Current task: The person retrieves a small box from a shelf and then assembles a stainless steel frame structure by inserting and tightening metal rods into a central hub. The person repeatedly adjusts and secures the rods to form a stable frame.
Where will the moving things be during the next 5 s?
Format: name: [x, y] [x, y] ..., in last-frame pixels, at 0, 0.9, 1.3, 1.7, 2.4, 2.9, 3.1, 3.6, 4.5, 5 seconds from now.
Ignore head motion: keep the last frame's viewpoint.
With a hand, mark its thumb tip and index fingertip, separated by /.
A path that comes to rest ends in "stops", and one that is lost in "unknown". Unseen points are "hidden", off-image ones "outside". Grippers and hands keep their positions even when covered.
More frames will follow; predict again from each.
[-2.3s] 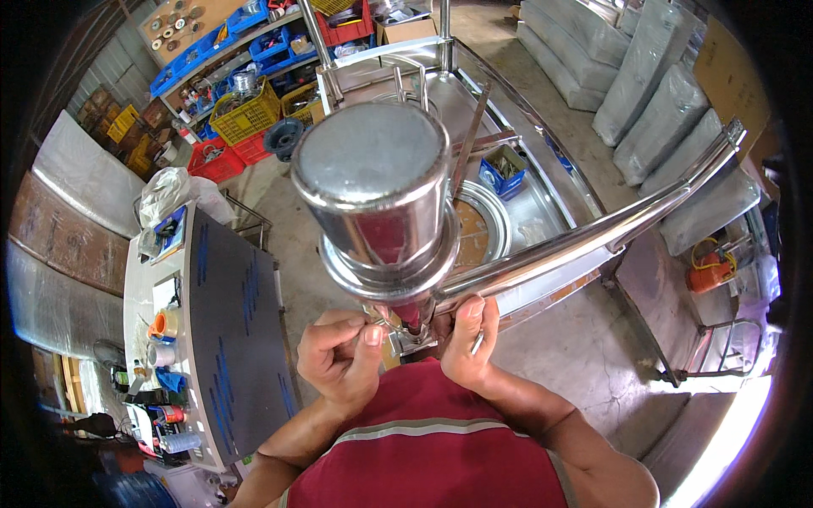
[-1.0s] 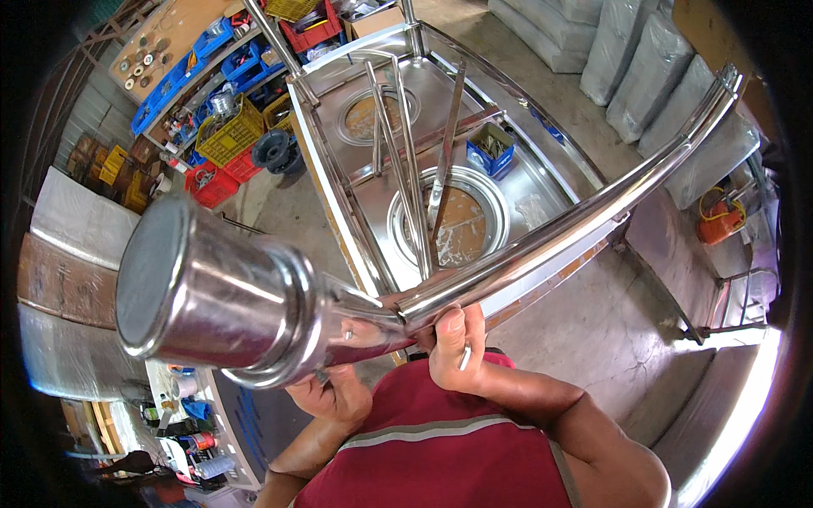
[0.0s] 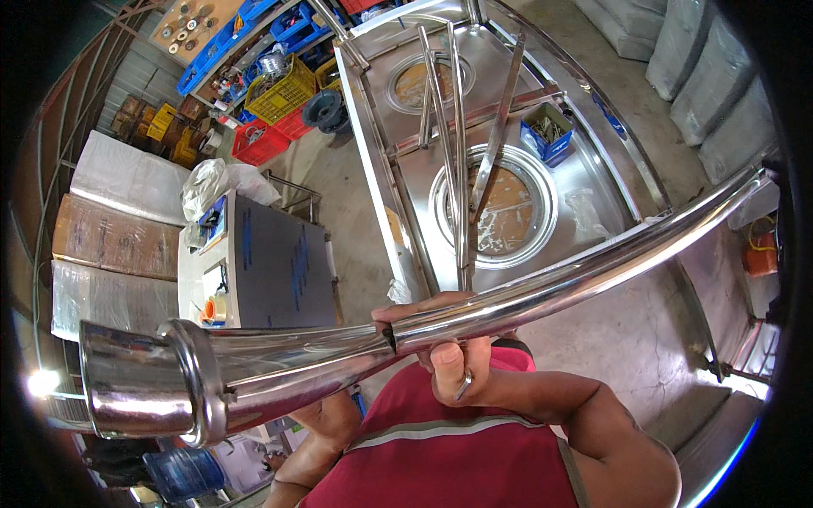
steel crossbar tube: [603, 263] [604, 273] [608, 267] [629, 268] [605, 276] [604, 272] [617, 266] [607, 278] stops
small steel bolt: hidden hidden hidden hidden [365, 350] [318, 378] hidden hidden [368, 341] [347, 343]
left hand: [313, 363]/[312, 350] [331, 363]/[335, 353] [347, 354]/[327, 332] [342, 357]/[344, 342] [369, 359]/[349, 340] [336, 392]/[274, 328] [385, 378]/[308, 285] [389, 350]/[323, 296] [356, 340]/[358, 334] [358, 347]/[352, 327]
right hand: [446, 352]/[403, 308] [461, 361]/[412, 315] [460, 351]/[413, 308] [467, 349]/[434, 302] [470, 329]/[440, 326] [464, 332]/[438, 323] [459, 333]/[434, 314] [451, 342]/[425, 315] [456, 329]/[444, 326] [461, 330]/[443, 320]

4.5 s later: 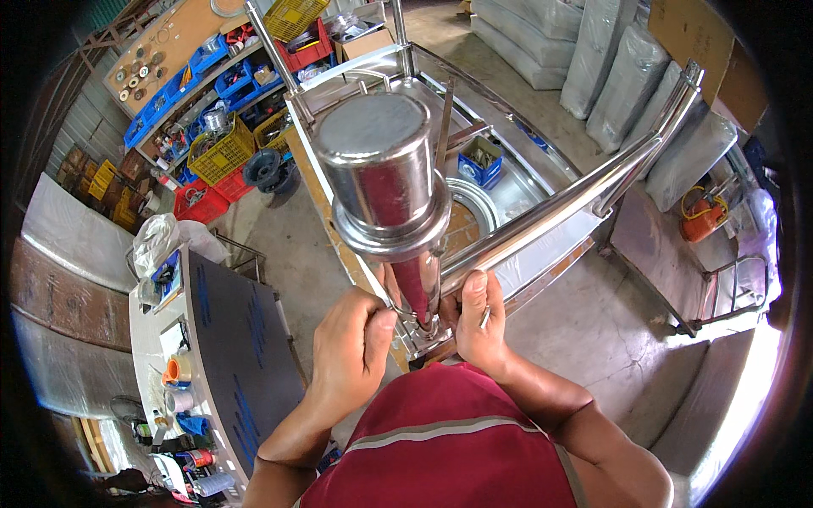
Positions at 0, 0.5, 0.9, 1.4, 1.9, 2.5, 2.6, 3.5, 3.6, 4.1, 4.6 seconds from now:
steel crossbar tube: [559, 210] [561, 206] [562, 205] [562, 208] [568, 199] hidden hidden hidden hidden [556, 192] [562, 188]
L-shaped hex key: [485, 317] [487, 317] [490, 316] [492, 316] [478, 322] [482, 333] [475, 337] [487, 371] [466, 375] [385, 348] [401, 352]
left hand: [385, 315]/[381, 314] [392, 315]/[380, 302] [393, 318]/[387, 309] [393, 313]/[384, 303] [390, 319]/[378, 300] [407, 318]/[392, 302] [410, 321]/[394, 306] [432, 214]/[451, 232] [487, 203]/[503, 246] [506, 274]/[494, 311] [506, 280]/[494, 313]
right hand: [470, 278]/[454, 291] [475, 276]/[452, 284] [480, 276]/[451, 275] [485, 274]/[462, 294] [468, 275]/[444, 289] [500, 289]/[467, 292] [491, 292]/[461, 290] [484, 354]/[501, 358] [456, 376]/[470, 376] [381, 356]/[383, 355] [397, 354]/[399, 348]

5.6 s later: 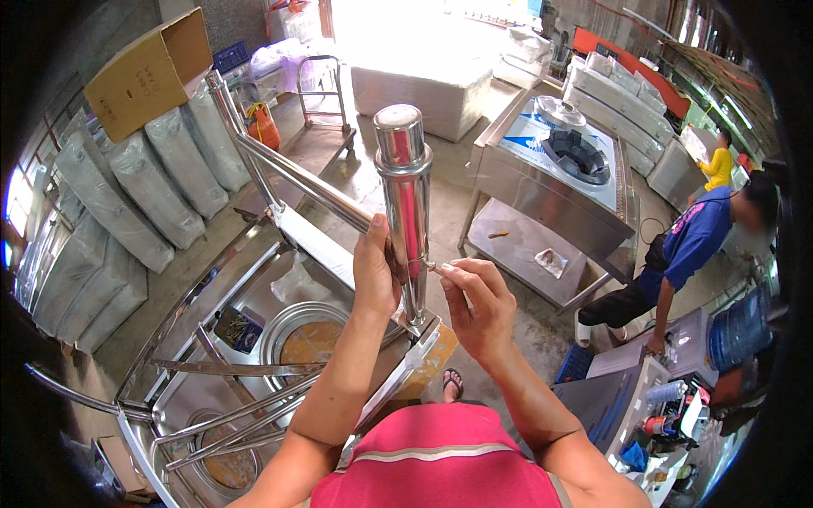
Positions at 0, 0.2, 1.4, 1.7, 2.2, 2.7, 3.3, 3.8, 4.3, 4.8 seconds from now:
right hand: [448, 280]/[449, 270] [448, 278]/[449, 270] [449, 247]/[437, 263] [457, 265]/[472, 244] [408, 314]/[413, 294] [434, 301]/[453, 280] [411, 301]/[422, 287] [444, 297]/[464, 274] [432, 278]/[442, 260] [413, 332]/[434, 309]

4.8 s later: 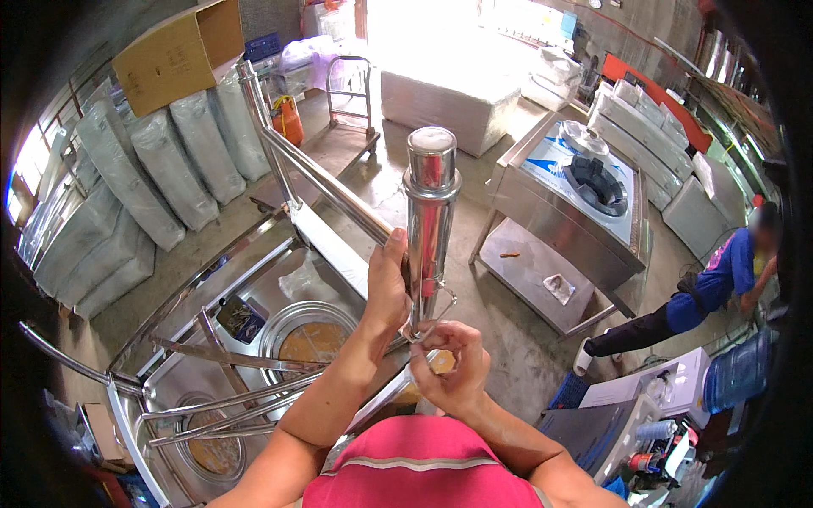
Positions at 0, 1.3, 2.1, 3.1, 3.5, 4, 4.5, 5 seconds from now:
left hand: [392, 230]/[417, 248] [396, 233]/[421, 236] [394, 234]/[419, 239] [394, 232]/[422, 247] [354, 299]/[359, 304] [358, 358]/[360, 361] [361, 390]/[355, 386] [461, 387]/[464, 376]
right hand: [418, 346]/[441, 327] [479, 282]/[489, 273] [449, 321]/[459, 312] [400, 374]/[402, 372] [470, 402]/[469, 402] [408, 411]/[397, 401] [433, 400]/[434, 397] [461, 390]/[471, 377]

